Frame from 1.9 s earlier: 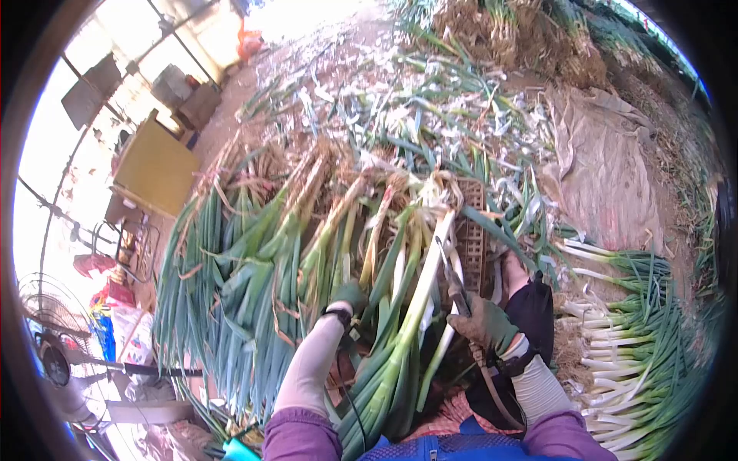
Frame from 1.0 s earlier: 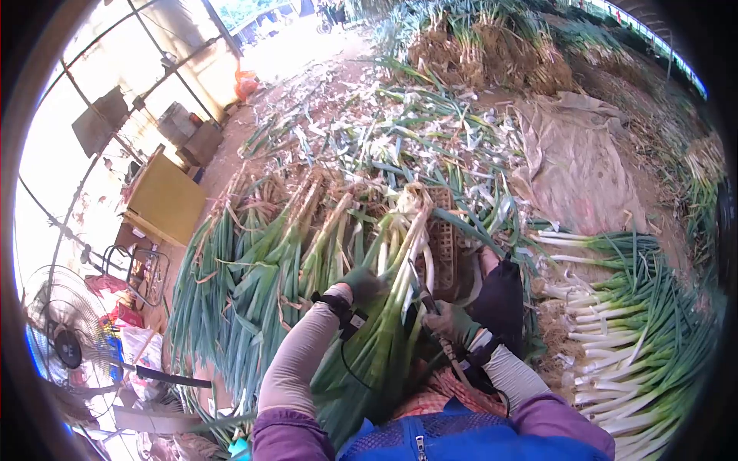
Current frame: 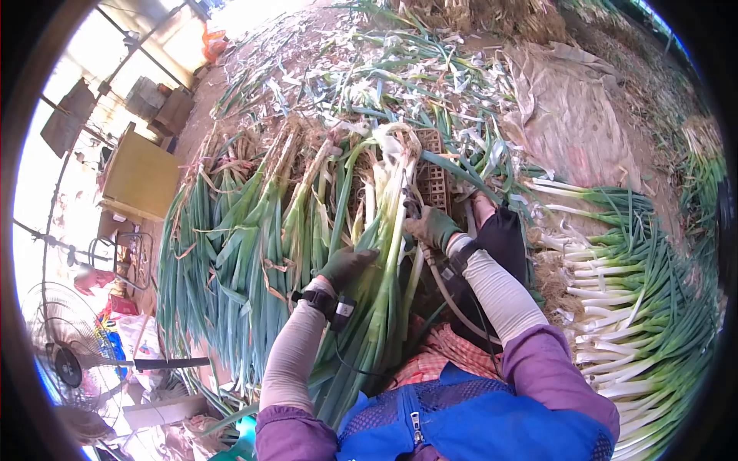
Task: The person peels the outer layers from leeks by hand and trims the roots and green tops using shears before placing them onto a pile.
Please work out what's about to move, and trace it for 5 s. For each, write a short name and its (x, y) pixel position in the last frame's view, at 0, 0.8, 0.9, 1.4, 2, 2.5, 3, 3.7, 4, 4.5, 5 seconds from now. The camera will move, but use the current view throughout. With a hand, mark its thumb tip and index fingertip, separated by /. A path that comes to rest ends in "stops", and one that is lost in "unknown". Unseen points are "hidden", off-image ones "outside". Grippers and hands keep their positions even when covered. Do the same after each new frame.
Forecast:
metal air gun with hose: (413, 211) (410, 196) (403, 213) (410, 221) (412, 228) (411, 219) (411, 252) (415, 283) (414, 246) (413, 216) (414, 216)
single leek: (296, 205) (296, 205) (296, 205) (292, 213) (319, 218) (286, 201) (354, 220) (372, 228) (375, 228) (374, 233) (377, 241)
right hand: (403, 223)/(423, 223) (404, 212)/(419, 216) (403, 231)/(418, 239) (406, 237)/(418, 236) (407, 243)/(421, 236) (407, 239)/(421, 234) (410, 268)/(418, 269) (416, 314)/(424, 299) (411, 263)/(423, 256) (407, 231)/(421, 230) (406, 234)/(426, 234)

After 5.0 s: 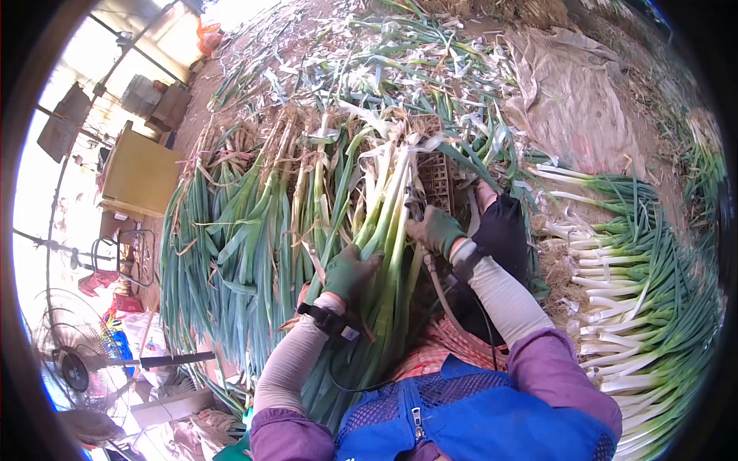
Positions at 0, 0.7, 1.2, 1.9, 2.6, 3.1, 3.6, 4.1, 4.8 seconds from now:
metal air gun with hose: (415, 205) (412, 190) (405, 197) (410, 208) (420, 241) (404, 272) (414, 139) (406, 182) hidden
single leek: (317, 205) (317, 205) (316, 193) (224, 163) (361, 217) (359, 217) (365, 220) (364, 222) hidden
left hand: (376, 257)/(361, 253) (374, 256)/(363, 260) (331, 218)/(311, 209) (233, 190)/(218, 171) (368, 235)/(349, 226) (352, 234)/(345, 236) (354, 231)/(345, 238) (362, 235)/(352, 241) (373, 251)/(357, 244)
right hand: (407, 223)/(428, 222) (407, 206)/(425, 209) (402, 216)/(422, 209) (408, 229)/(425, 216) (414, 261)/(427, 258) (408, 299)/(417, 282) (407, 148)/(421, 154) (399, 202)/(414, 211) (388, 227)/(386, 214)

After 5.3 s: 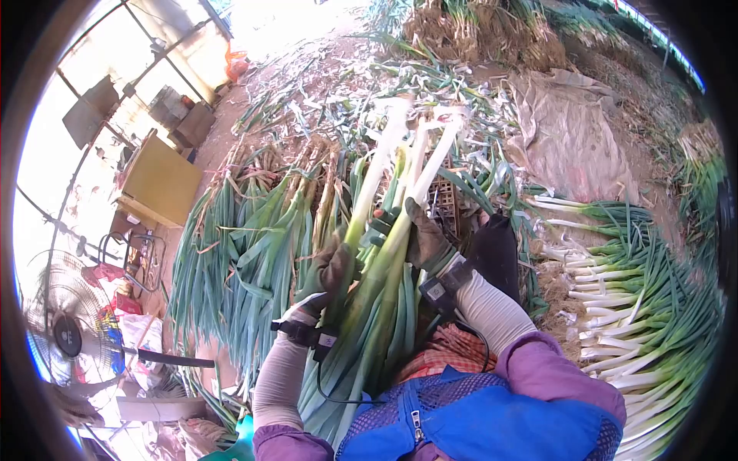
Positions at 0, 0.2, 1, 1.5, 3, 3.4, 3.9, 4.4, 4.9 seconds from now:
bunch of leeks: (381, 248) (378, 256) (343, 295) (343, 296) (394, 300) (394, 318) (405, 329) (377, 324) (128, 314)
peeled leek skins: hidden hidden hidden hidden (452, 187) (476, 160) (477, 227) (519, 146) (520, 201)
left hand: (344, 251)/(353, 242) (334, 254)/(340, 244) (352, 305)/(349, 272) (352, 322)/(358, 295) (395, 333)/(384, 300) (397, 353)/(378, 316) (404, 361)/(385, 320) (381, 359)/(379, 321) (135, 303)/(145, 283)
right hand: (413, 201)/(392, 200) (401, 210)/(377, 211) (332, 246)/(328, 221) (366, 147)/(393, 110) (450, 211)/(447, 170) (469, 162)/(473, 155) (460, 219)/(451, 202) (523, 140)/(528, 130) (536, 185)/(530, 181)

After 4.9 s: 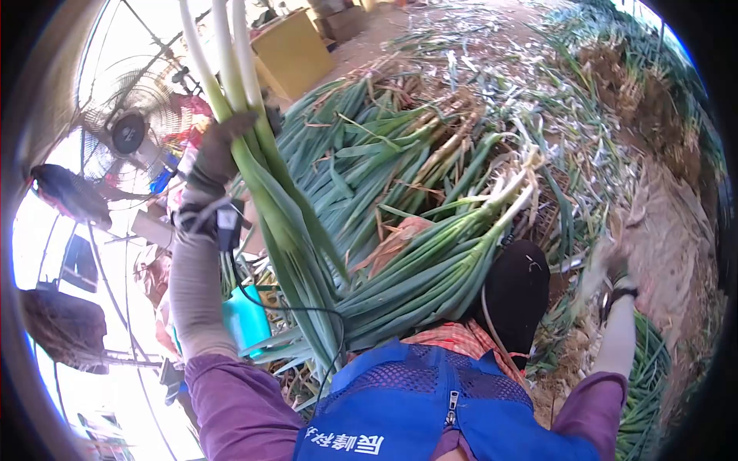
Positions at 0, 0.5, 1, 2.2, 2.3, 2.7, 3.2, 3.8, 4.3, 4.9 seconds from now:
metal air gun with hose: hidden hidden hidden hidden hidden hidden (531, 222) (531, 222) (535, 241) hidden
bunch of leeks: (240, 115) (172, 6) (529, 224) hidden hidden hidden hidden hidden hidden hidden
bunch of leeks: (467, 230) (467, 230) (467, 230) (467, 230) (467, 230) (498, 225) (487, 222) (497, 227) (475, 219) (493, 230)
left hand: (251, 112)/(270, 103) outside (484, 241)/(492, 244) (550, 214)/(551, 217) (543, 227)/(543, 228) (493, 244)/(490, 218) (485, 230)/(479, 211) (498, 246)/(485, 223) (468, 236)/(463, 232) (487, 222)/(483, 229)
right hand: (619, 259)/(617, 252) (358, 164)/(363, 102) (542, 207)/(523, 172) unknown

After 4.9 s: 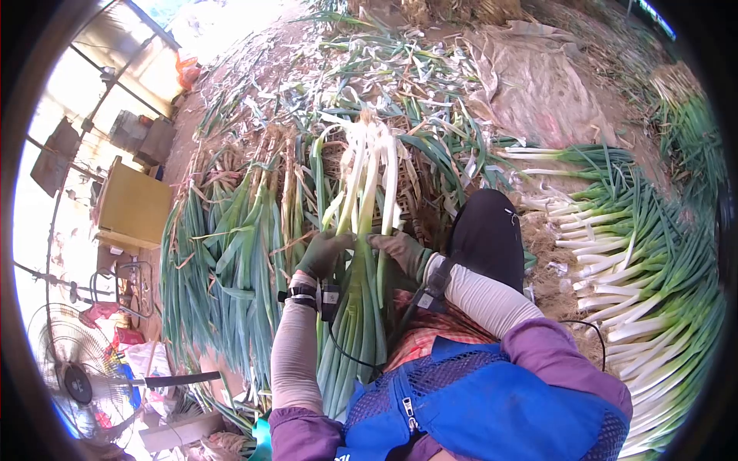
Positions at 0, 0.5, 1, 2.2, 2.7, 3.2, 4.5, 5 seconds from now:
bunch of leeks: (360, 236) (362, 239) (359, 236) (357, 253) (362, 249) (331, 242) (365, 275) (375, 294)
left hand: (350, 234)/(354, 240) (351, 227)/(348, 225) (358, 219)/(359, 219) (323, 213)/(331, 205) (309, 213)/(316, 208) (350, 222)/(339, 203) (379, 273)/(366, 247) (382, 283)/(363, 255)
right hand: (376, 247)/(365, 241) (380, 250)/(366, 255) (367, 262)/(356, 261) (375, 255)/(366, 262) (368, 259)/(364, 263) (338, 276)/(338, 250) (458, 108)/(444, 94) (470, 96)/(459, 87)

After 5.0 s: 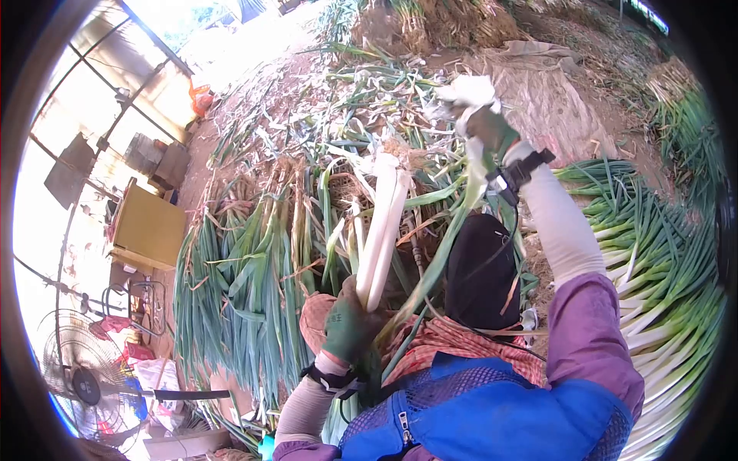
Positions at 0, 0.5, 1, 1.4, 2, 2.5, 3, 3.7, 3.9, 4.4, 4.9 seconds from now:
bunch of leeks: (366, 313) (366, 322) (237, 307) (130, 289) (47, 248) (62, 219) (242, 219) hidden hidden (689, 380) (668, 287)
peeled leek skins with long leaf: (470, 109) (460, 131) (580, 266) (368, 60) hidden hidden hidden hidden hidden hidden hidden
left hand: (378, 305)/(360, 280) (383, 317)/(366, 290) (247, 307)/(244, 281) (124, 285)/(126, 244) unknown
right hand: (457, 128)/(447, 121) (465, 125)/(467, 115) (585, 235)/(588, 234) (379, 69)/(358, 61) (315, 356)/(308, 337) (311, 346)/(303, 333) (326, 190)/(273, 163) unknown

